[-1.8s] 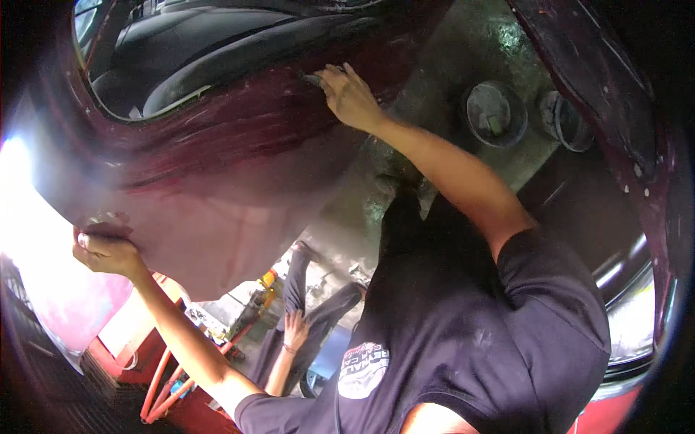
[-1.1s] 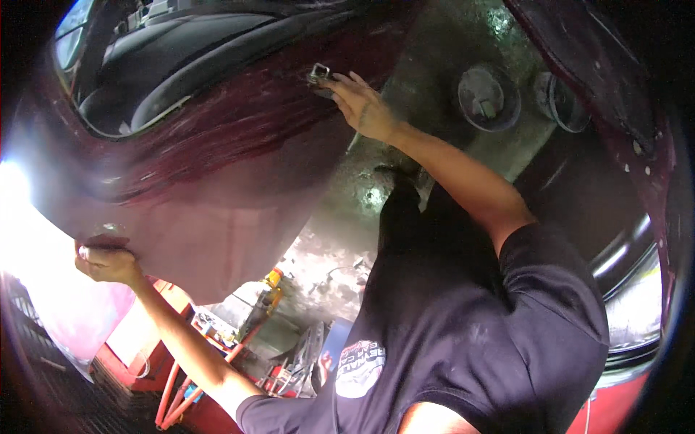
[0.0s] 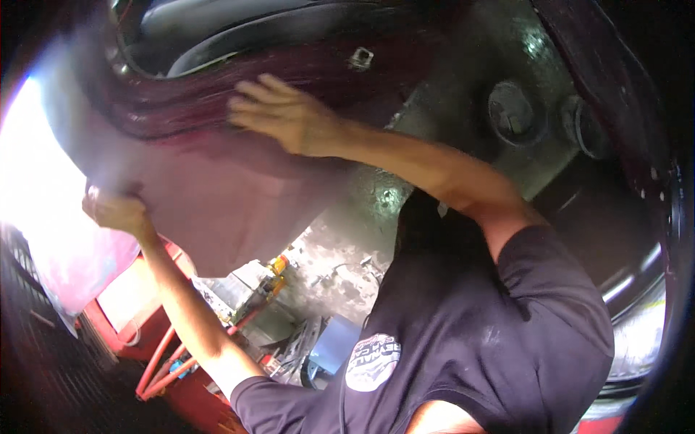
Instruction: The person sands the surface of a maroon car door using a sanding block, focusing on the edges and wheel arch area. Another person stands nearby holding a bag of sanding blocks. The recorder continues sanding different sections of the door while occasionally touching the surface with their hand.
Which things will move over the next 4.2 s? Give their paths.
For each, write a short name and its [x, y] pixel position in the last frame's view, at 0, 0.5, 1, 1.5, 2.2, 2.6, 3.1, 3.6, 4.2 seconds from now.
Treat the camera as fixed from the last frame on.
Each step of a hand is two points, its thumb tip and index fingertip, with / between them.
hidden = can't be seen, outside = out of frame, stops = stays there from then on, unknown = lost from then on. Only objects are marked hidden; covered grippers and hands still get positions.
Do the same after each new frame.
small dark sanding block: [232, 111] [393, 69] [377, 73] [364, 93] [383, 55] [389, 46] [418, 40] [393, 54] [395, 82]
left hand: [99, 188]/[110, 176] [91, 199]/[89, 187] [87, 207]/[87, 198] [86, 206]/[89, 196] [85, 212]/[87, 205] [89, 218]/[85, 209] [104, 201]/[82, 208] [109, 203]/[82, 212] [94, 210]/[80, 209]
right hand: [280, 128]/[243, 118] [404, 90]/[396, 70] [387, 93]/[375, 68] [377, 114]/[369, 88] [394, 75]/[377, 59] [401, 60]/[384, 47] [419, 57]/[415, 44] [397, 77]/[385, 56] [390, 96]/[400, 72]

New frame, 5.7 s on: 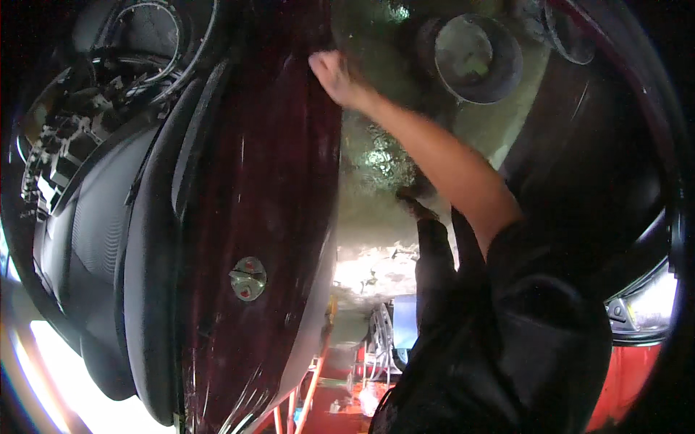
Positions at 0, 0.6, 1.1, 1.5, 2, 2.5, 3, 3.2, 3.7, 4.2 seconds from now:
small dark sanding block: hidden hidden hidden [306, 201] [279, 269] [320, 158] [328, 320] [343, 364] [304, 392] [246, 341]
left hand: outside outside outside outside outside outside outside [325, 388]/[327, 368] [315, 393]/[306, 384] [243, 347]/[237, 344]
right hand: [320, 68]/[323, 60] [325, 65]/[328, 58] [314, 184]/[310, 151] [324, 233]/[301, 210] [310, 284]/[284, 269] [336, 187]/[316, 164] [344, 329]/[324, 317] [365, 355]/[349, 358] [388, 348]/[377, 353] [465, 263]/[458, 243]

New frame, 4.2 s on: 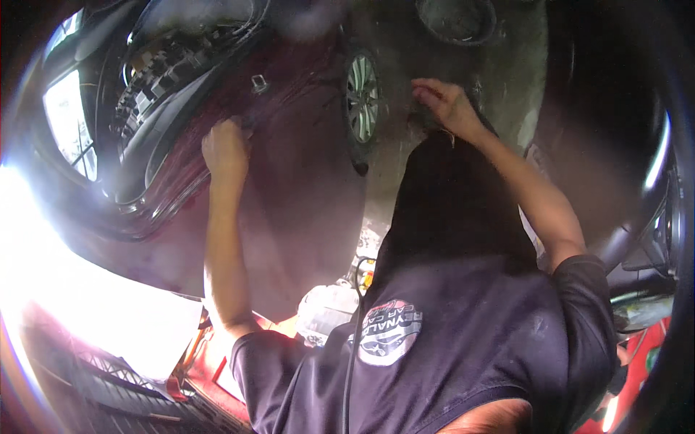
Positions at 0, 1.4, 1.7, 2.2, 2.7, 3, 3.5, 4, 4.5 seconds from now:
small dark sanding block: [244, 128] [332, 11] hidden hidden hidden hidden hidden [424, 86] hidden
left hand: [241, 133]/[238, 128] [333, 20]/[323, 17] [326, 28]/[316, 27] [329, 13]/[317, 10] [309, 9]/[302, 4] [315, 37]/[311, 30] [311, 86]/[308, 80] [441, 119]/[422, 98] [355, 179]/[338, 169]
right hand: [423, 93]/[416, 84] [440, 128]/[440, 123] [437, 127]/[435, 124] [436, 111]/[432, 109] [417, 121]/[415, 114] [435, 116]/[432, 112] [459, 87]/[453, 80] [420, 81]/[414, 80] [500, 60]/[498, 57]

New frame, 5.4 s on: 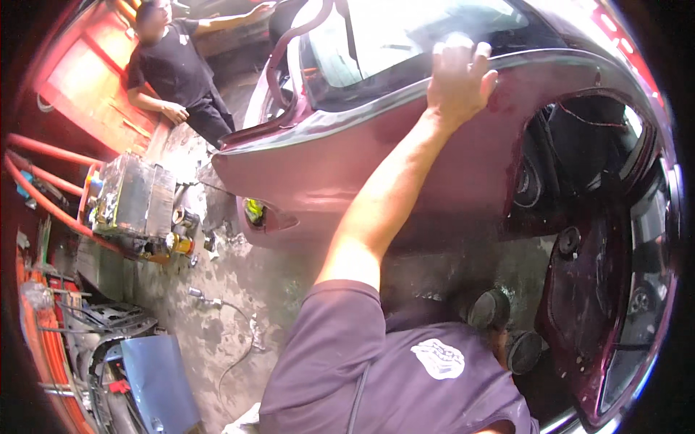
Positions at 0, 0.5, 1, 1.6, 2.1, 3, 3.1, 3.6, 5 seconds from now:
right hand: [484, 322]/[487, 315] [477, 305]/[479, 296] [481, 318]/[482, 315] [481, 326]/[484, 323] [487, 331]/[487, 329] [487, 327]/[487, 324] [487, 326]/[486, 325] [486, 326]/[487, 325] [470, 339]/[471, 334]

